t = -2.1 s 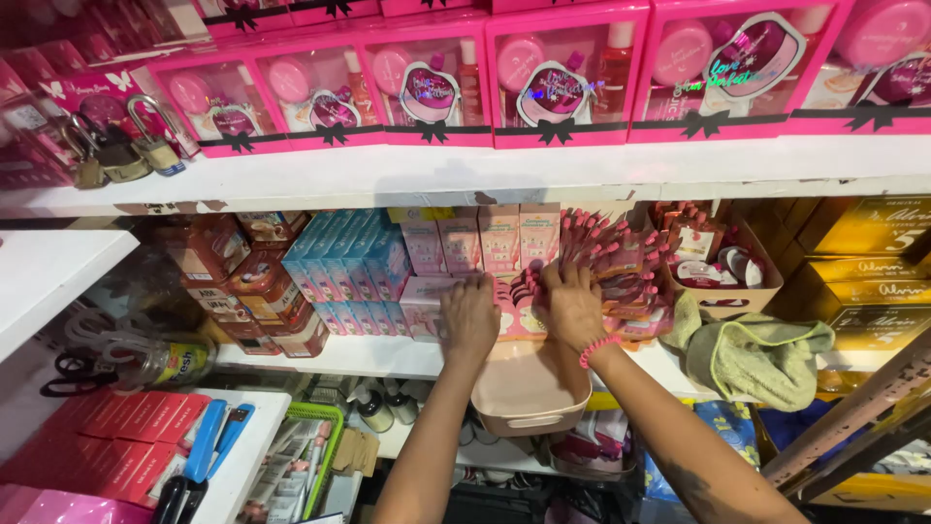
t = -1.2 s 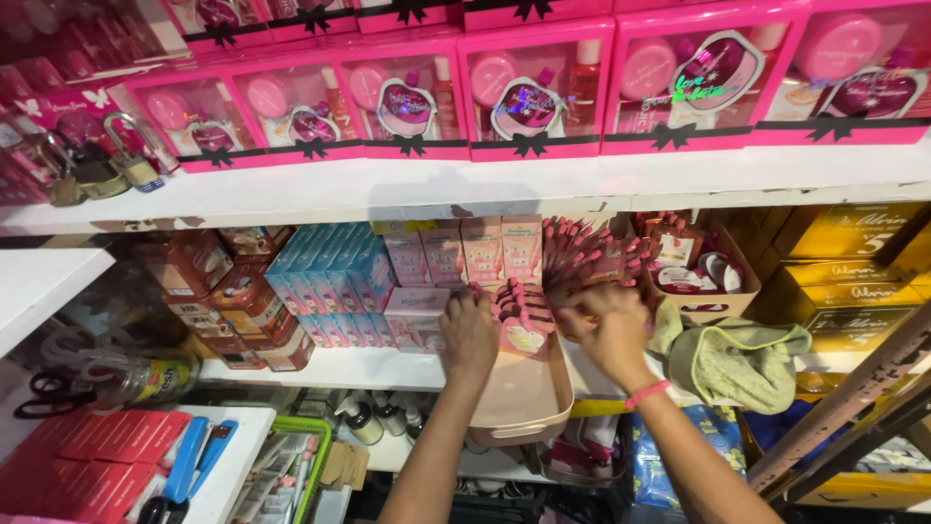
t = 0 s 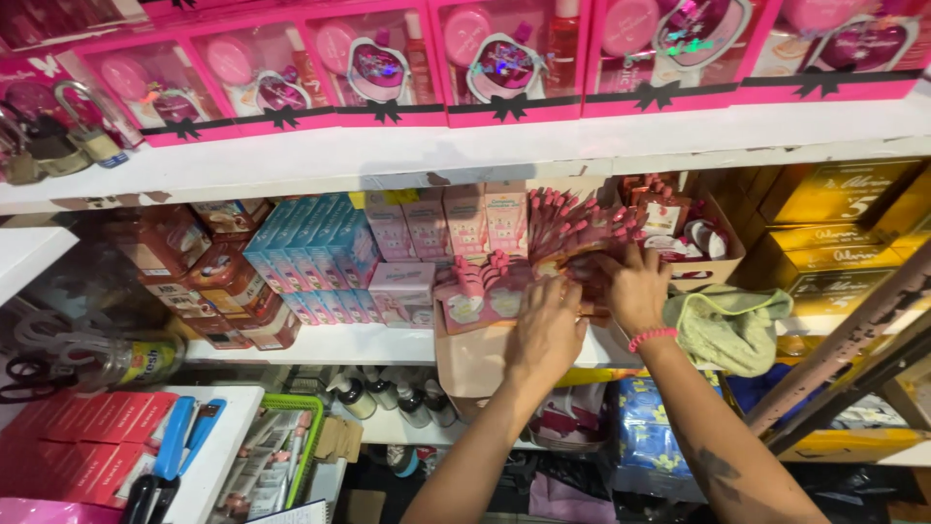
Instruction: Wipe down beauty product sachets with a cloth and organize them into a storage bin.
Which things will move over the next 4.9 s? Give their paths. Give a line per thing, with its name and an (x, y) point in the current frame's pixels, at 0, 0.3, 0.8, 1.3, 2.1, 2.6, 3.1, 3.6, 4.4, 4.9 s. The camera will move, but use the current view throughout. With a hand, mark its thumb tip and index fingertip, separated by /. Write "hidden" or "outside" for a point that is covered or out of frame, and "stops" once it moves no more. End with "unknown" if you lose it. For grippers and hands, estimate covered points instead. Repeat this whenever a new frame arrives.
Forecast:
light green cloth: (723, 326) (723, 326) (723, 326) (718, 319) (694, 348) (672, 372) (728, 396) (688, 359) (657, 383) (680, 318)
pink twin spouted sachet: hidden (599, 279) (609, 300) (601, 335) (625, 392) (645, 388) (668, 383) (635, 398) (616, 358) (602, 330)
left hand: (584, 322)/(576, 287) (615, 307)/(597, 266) (628, 314)/(622, 301) (606, 334)/(615, 325) (629, 357)/(656, 357) (603, 351)/(665, 350) (650, 396)/(657, 370) (627, 368)/(658, 366) (594, 369)/(633, 356) (566, 316)/(592, 300)
right hand: (613, 275)/(602, 254) (624, 270)/(613, 252) (671, 310)/(682, 282) (681, 335)/(695, 312) (658, 369)/(679, 327) (647, 398)/(675, 344) (733, 377)/(736, 345) (671, 389)/(698, 339) (603, 408)/(614, 358) (711, 297)/(712, 251)

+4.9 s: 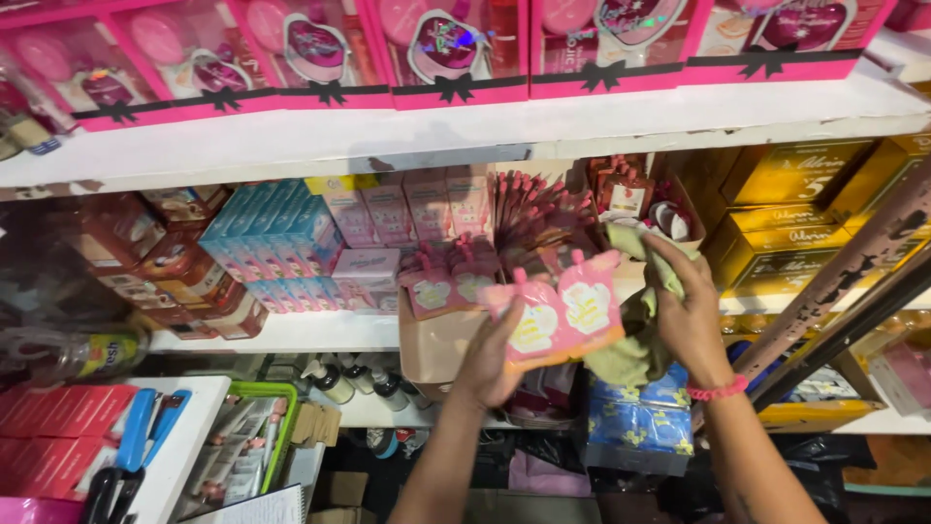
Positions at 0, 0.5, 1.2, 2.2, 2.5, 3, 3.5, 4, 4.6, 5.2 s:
light green cloth: (637, 298) (598, 268) (572, 280) (546, 267) (643, 273) (643, 331) (619, 330) (601, 304) (612, 325) (606, 327)
pink twin spouted sachet: (560, 313) (443, 283) (448, 286) (452, 286) stops
pink twin spouted sachet: (554, 267) (554, 267) (554, 267) (554, 267) (554, 267) (554, 267) (550, 264) (559, 290) (586, 345) (578, 297)
left hand: (515, 300)/(543, 283) (412, 276)/(423, 272) (425, 284)/(420, 266) (426, 282)/(409, 258) (573, 328)/(565, 301) (631, 363)/(635, 338) (528, 297)/(535, 304) (595, 342)/(591, 342) (535, 325)/(602, 307) (579, 340)/(607, 320)
right hand: (659, 276)/(660, 230) (546, 259)/(537, 220) (467, 274)/(465, 252) (503, 246)/(509, 211) (660, 243)/(695, 224) (641, 343)/(655, 310) (632, 328)/(637, 310) (594, 318)/(616, 292) (631, 345)/(622, 303) (602, 374)/(604, 312)

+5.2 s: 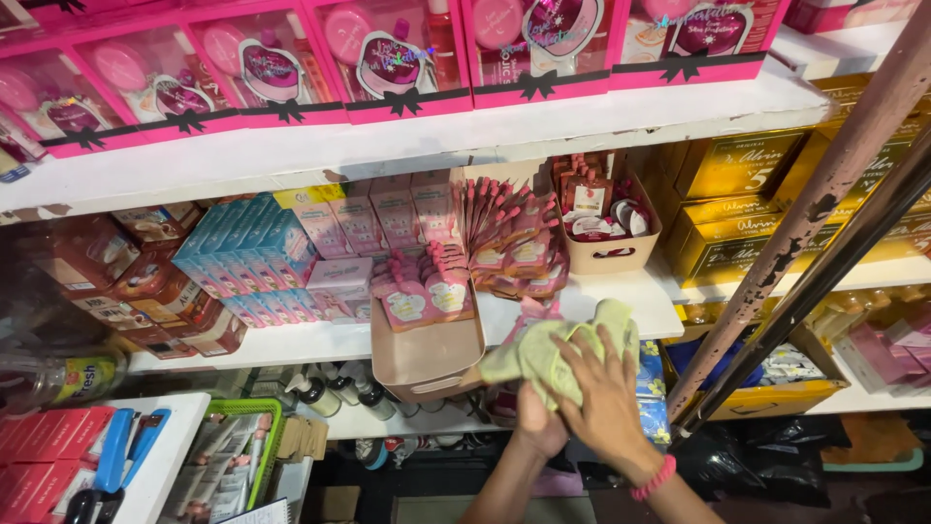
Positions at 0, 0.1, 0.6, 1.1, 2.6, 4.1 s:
light green cloth: (560, 349) (569, 333) (584, 318) (606, 320) (552, 339) (537, 279)
pink twin spouted sachet: (538, 316) (530, 364) (558, 364) hidden (527, 382) (415, 307)
left hand: (538, 363)/(566, 340) (538, 354)/(572, 335) (531, 362)/(586, 336) (581, 373)/(579, 335) (519, 350)/(536, 326) (377, 303)/(370, 287)
right hand: (559, 398)/(556, 335) (570, 378)/(570, 314) (562, 344)/(578, 303) (571, 348)/(577, 327) (531, 356)/(553, 319) (515, 321)/(536, 254)

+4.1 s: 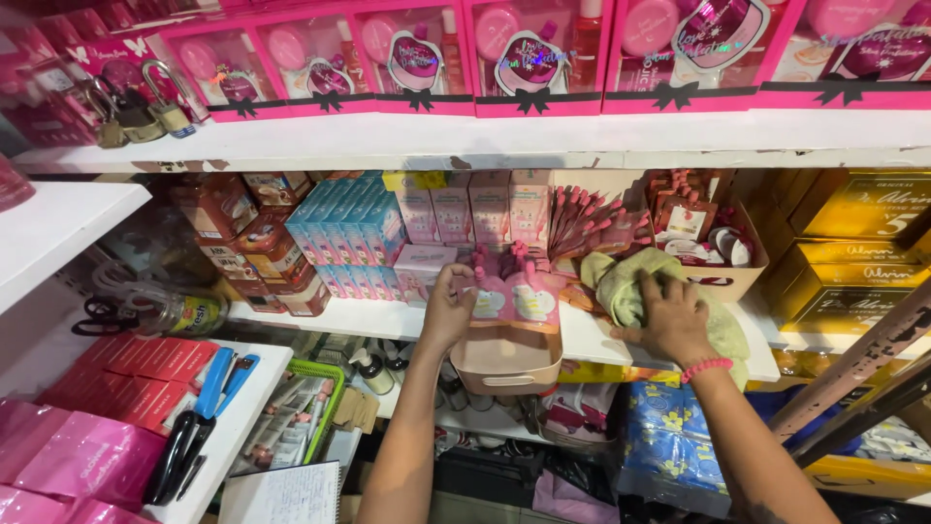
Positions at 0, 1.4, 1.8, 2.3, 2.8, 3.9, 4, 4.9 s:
light green cloth: (655, 294) (682, 310) (778, 341) (795, 343) (795, 343) (795, 343) (795, 343) (754, 317)
pink twin spouted sachet: hidden hidden hidden (612, 301) (636, 334) (692, 338) (689, 339) (644, 348)
left hand: (477, 292)/(473, 276) (521, 293)/(515, 275) (639, 349)/(638, 330) (629, 325)/(627, 316) (651, 371)/(647, 362) (668, 387)/(665, 365) (659, 377)/(652, 362) (623, 349)/(640, 340)
right hand: (613, 333)/(645, 269) (616, 337)/(612, 305) (699, 356)/(696, 340) (668, 315)/(676, 317) (680, 342)/(687, 343) (751, 346)/(730, 345) (750, 347)/(728, 344) (713, 335)/(733, 291)

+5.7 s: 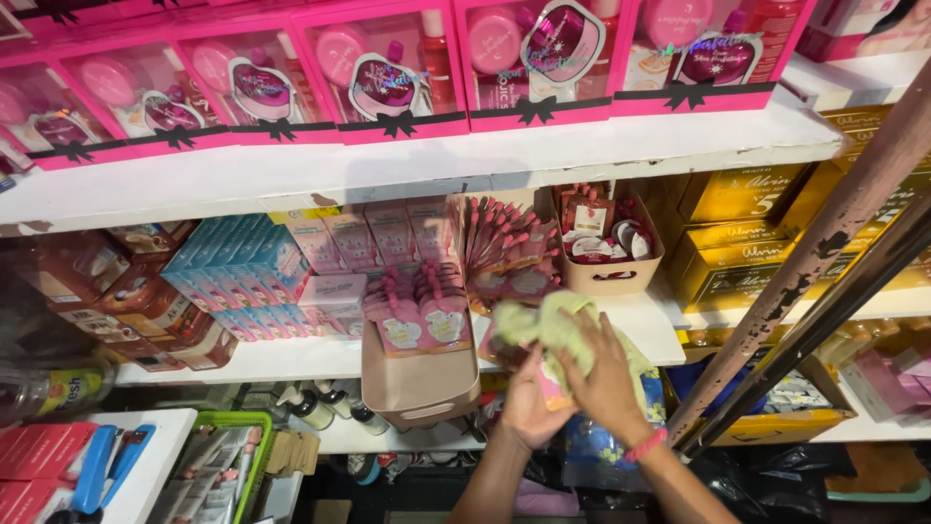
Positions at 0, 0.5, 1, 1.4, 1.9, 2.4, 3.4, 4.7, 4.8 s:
light green cloth: (567, 332) (567, 344) (579, 342) (639, 375) (561, 389) (511, 370) (521, 305) (578, 300) (599, 300)
pink twin spouted sachet: (553, 384) (553, 387) (553, 390) (589, 387) hidden hidden (451, 323) (432, 336) (432, 336)
pink twin spouted sachet: (512, 334) (512, 334) (512, 334) (512, 334) (512, 334) hidden hidden (491, 341) (507, 346)
left hand: (536, 345)/(570, 334) (525, 357)/(561, 341) (541, 359)/(577, 346) (550, 354)/(572, 343) (525, 397)/(539, 373) (494, 365)/(531, 331) (417, 332)/(410, 324) (535, 369)/(534, 344) (568, 392)/(565, 366)
right hand: (550, 355)/(559, 310) (542, 389)/(545, 333) (567, 383)/(589, 335) (636, 367)/(628, 343) (536, 460)/(523, 406) (506, 433)/(521, 364) (539, 293)/(539, 262) (586, 293)/(600, 259) (616, 294)/(633, 260)

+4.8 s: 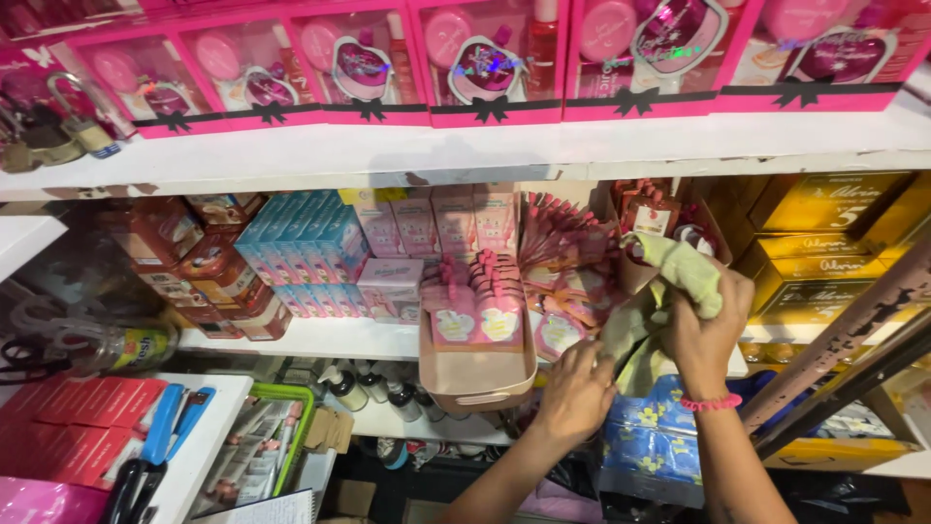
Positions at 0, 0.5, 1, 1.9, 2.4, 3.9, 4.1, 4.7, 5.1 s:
light green cloth: (662, 298) (650, 342) (675, 352) (651, 348) (625, 325) (623, 334) (608, 356) (644, 318) (561, 299)
pink twin spouted sachet: (564, 336) (582, 362) (618, 376) (601, 366) (615, 382) (601, 401) (597, 383) (584, 320) (522, 329)
left hand: (617, 389)/(614, 363) (623, 394)/(628, 379) (595, 384)/(557, 357) (583, 360)/(618, 350) (583, 371)/(642, 353) (559, 368)/(629, 351) (564, 366)/(609, 347) (605, 351)/(610, 312) (502, 321)/(490, 296)
right hand: (676, 294)/(699, 261) (653, 347)/(660, 332) (680, 365)/(682, 339) (657, 386)/(667, 342) (611, 350)/(626, 324) (591, 358)/(616, 323) (581, 396)/(598, 361) (634, 346)/(624, 334) (542, 317)/(545, 278)

